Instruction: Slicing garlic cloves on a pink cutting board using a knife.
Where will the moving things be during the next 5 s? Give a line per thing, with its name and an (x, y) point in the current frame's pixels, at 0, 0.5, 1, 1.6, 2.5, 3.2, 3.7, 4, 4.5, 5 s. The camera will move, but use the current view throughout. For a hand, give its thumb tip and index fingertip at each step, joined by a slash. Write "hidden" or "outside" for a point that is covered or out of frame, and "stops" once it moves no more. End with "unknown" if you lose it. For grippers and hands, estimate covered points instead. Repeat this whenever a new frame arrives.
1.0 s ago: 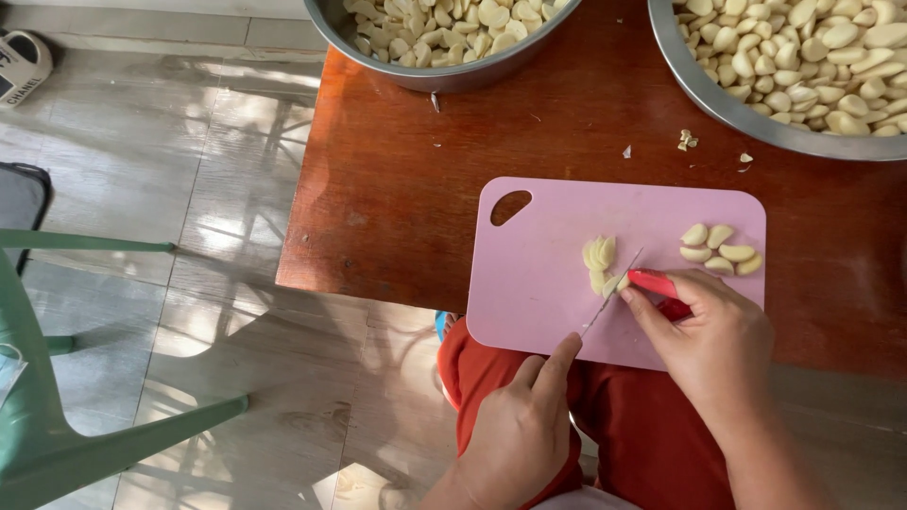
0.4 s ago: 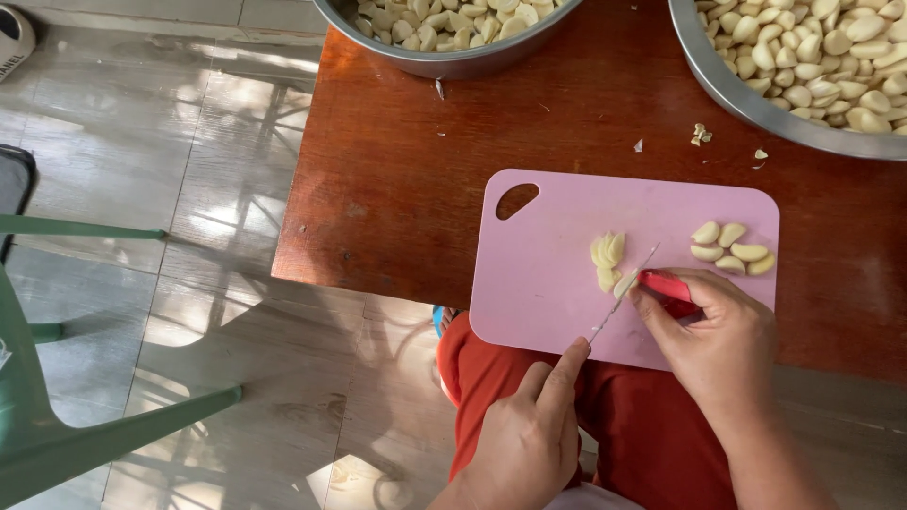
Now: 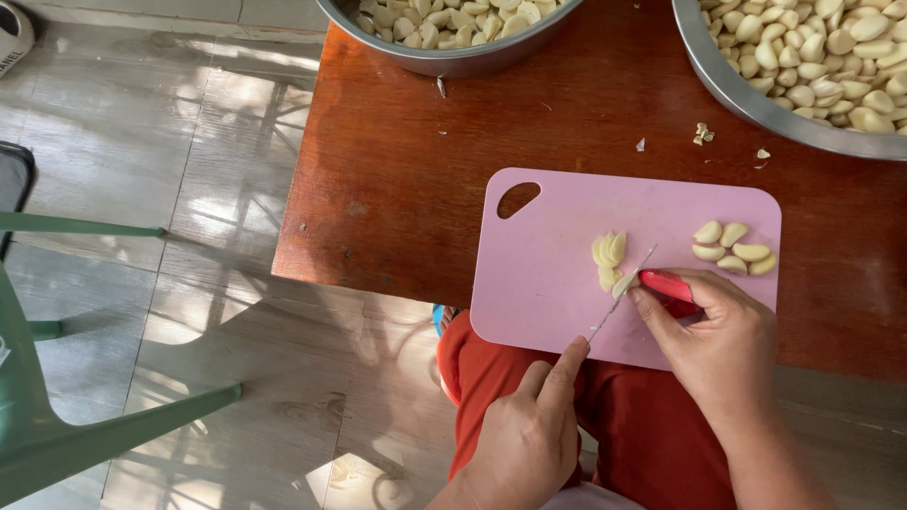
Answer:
small kitchen knife: (614, 307) (613, 307) (617, 303) (616, 301) (623, 286) (613, 304) (613, 304) (616, 299) (623, 287) (623, 290)
left hand: (558, 392)/(575, 342) (554, 395)/(577, 342) (560, 394)/(581, 339) (557, 392)/(581, 336) (568, 388)/(591, 323) (558, 397)/(577, 340) (556, 398)/(577, 339) (559, 391)/(580, 336) (568, 381)/(588, 325) (565, 384)/(588, 327)

